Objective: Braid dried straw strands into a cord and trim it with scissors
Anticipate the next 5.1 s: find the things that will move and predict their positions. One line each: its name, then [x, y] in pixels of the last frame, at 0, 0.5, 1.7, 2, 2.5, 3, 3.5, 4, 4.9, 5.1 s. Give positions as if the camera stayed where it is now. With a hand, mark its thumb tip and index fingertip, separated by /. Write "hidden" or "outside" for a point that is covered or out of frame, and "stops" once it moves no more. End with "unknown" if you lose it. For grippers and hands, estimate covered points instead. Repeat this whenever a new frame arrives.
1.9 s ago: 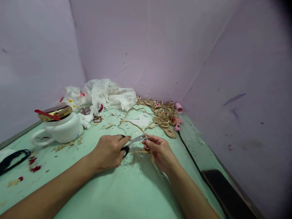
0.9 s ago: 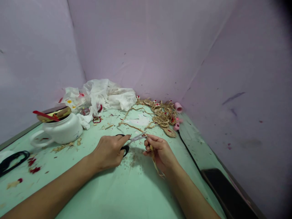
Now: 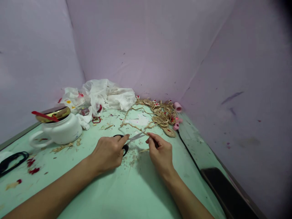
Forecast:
black-handled scissors: [129, 141] [129, 141] [129, 142] [129, 143] [128, 138] [131, 143] [129, 145] [122, 130] [129, 141] [129, 142]
braided straw cord: [137, 128] [137, 128] [135, 130] [135, 131] [137, 133] [136, 133] [133, 135] [138, 135] [134, 133] [134, 134]
left hand: [120, 149]/[128, 136] [119, 148]/[128, 138] [121, 151]/[129, 139] [119, 151]/[129, 140] [121, 147]/[129, 136] [122, 151]/[130, 139] [119, 154]/[130, 143] [123, 138]/[124, 132] [123, 151]/[129, 138] [121, 151]/[129, 137]
right hand: [150, 140]/[146, 133] [150, 137]/[148, 134] [144, 140]/[143, 142] [143, 142]/[142, 145] [145, 141]/[143, 140] [141, 145]/[143, 142] [138, 150]/[140, 145] [142, 144]/[145, 143] [144, 146]/[139, 139] [143, 146]/[138, 140]

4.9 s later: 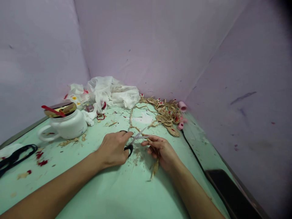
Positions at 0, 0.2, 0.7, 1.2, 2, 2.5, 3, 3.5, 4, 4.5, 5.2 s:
black-handled scissors: [134, 139] [134, 139] [132, 141] [128, 129] [133, 138] [131, 139] [132, 137] [133, 139] [131, 135] [128, 130] [134, 140]
braided straw cord: [139, 131] [139, 132] [138, 133] [144, 134] [142, 133] [138, 133] [144, 140] [145, 144] [144, 140] [144, 133] [143, 140]
left hand: [127, 148]/[133, 135] [126, 148]/[133, 135] [121, 148]/[132, 139] [124, 138]/[129, 133] [125, 146]/[133, 134] [122, 146]/[131, 141] [123, 146]/[133, 136] [123, 149]/[134, 138] [122, 143]/[130, 138] [123, 138]/[127, 133] [125, 148]/[135, 136]
right hand: [148, 144]/[143, 137] [147, 144]/[142, 137] [148, 146]/[142, 142] [150, 145]/[145, 138] [147, 140]/[144, 141] [145, 142]/[143, 143] [149, 146]/[142, 139] [150, 148]/[140, 139] [149, 146]/[142, 141] [148, 138]/[141, 136] [144, 141]/[140, 141]

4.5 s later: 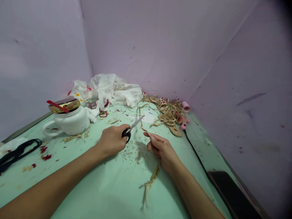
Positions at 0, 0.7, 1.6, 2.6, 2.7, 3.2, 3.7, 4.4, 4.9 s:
black-handled scissors: [130, 128] [137, 138] [131, 125] [136, 139] [136, 139] [133, 129] [134, 133] [135, 136] [133, 130]
braided straw cord: [147, 132] [145, 138] [146, 139] [147, 139] [147, 139] [147, 138] [148, 135] [149, 136] [148, 132]
left hand: [126, 136]/[130, 131] [128, 146]/[137, 134] [128, 136]/[131, 131] [124, 147]/[137, 136] [124, 147]/[136, 138] [128, 138]/[134, 133] [126, 141]/[135, 134] [125, 143]/[135, 136] [125, 137]/[133, 130]
right hand: [150, 136]/[144, 134] [147, 140]/[142, 139] [146, 141]/[143, 142] [146, 141]/[142, 139] [145, 140]/[143, 140] [146, 141]/[143, 135] [148, 137]/[144, 134] [149, 138]/[144, 135] [149, 138]/[149, 132]

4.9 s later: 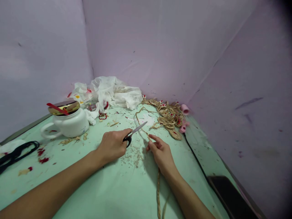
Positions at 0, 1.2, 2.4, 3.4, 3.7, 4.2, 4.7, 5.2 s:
black-handled scissors: [132, 133] [136, 140] [134, 136] [135, 140] [134, 138] [135, 139] [134, 136] [131, 130]
braided straw cord: [148, 135] [148, 141] [146, 138] [146, 142] [147, 141] [149, 143] [148, 142] [146, 144]
left hand: [124, 140]/[133, 133] [127, 149]/[136, 136] [125, 145]/[135, 132] [123, 147]/[135, 136] [124, 145]/[134, 140] [124, 144]/[135, 132] [123, 141]/[134, 134] [123, 138]/[132, 130]
right hand: [148, 141]/[149, 135] [148, 140]/[144, 138] [149, 141]/[145, 139] [147, 143]/[144, 142] [148, 142]/[144, 140] [150, 144]/[149, 140] [149, 145]/[145, 138] [148, 149]/[142, 140]

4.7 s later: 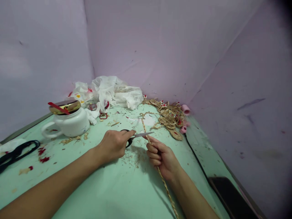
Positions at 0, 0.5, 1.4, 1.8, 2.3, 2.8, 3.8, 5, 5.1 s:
black-handled scissors: [135, 136] [132, 130] [128, 129] [132, 126] [128, 126] [128, 124] [137, 140] [126, 125] [128, 127]
braided straw cord: [149, 142] [147, 144] [145, 143] [140, 152] [135, 153] [136, 160] [161, 159] [135, 158] [138, 158]
left hand: [124, 141]/[135, 134] [124, 138]/[133, 130] [131, 133]/[130, 130] [137, 135]/[134, 127] [133, 135]/[130, 127] [134, 133]/[131, 122] [127, 146]/[136, 136] [135, 132]/[129, 125] [138, 135]/[131, 126]
right hand: [150, 145]/[146, 138] [149, 149]/[143, 140] [145, 142]/[142, 143] [139, 148]/[134, 151] [136, 163]/[133, 165] [138, 150]/[130, 155] [153, 139]/[150, 137] [137, 157]/[133, 152] [139, 153]/[134, 150]

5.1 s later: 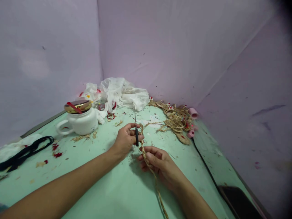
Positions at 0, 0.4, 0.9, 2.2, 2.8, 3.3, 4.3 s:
black-handled scissors: [136, 128] [139, 131] [140, 132] [139, 131] [140, 137] [139, 136] [141, 139]
braided straw cord: [146, 159] [148, 161] [159, 143] [166, 148] [162, 141] [161, 139] [161, 151]
left hand: [146, 136]/[139, 128] [147, 140]/[141, 131] [139, 143]/[141, 135] [133, 140]/[139, 134] [131, 142]/[140, 133] [131, 142]/[140, 135] [133, 146]/[142, 135]
right hand: [148, 155]/[142, 151] [144, 160]/[142, 156] [158, 143]/[155, 142] [164, 144]/[161, 141] [161, 141]/[156, 135] [160, 141]/[155, 136] [158, 142]/[155, 141]

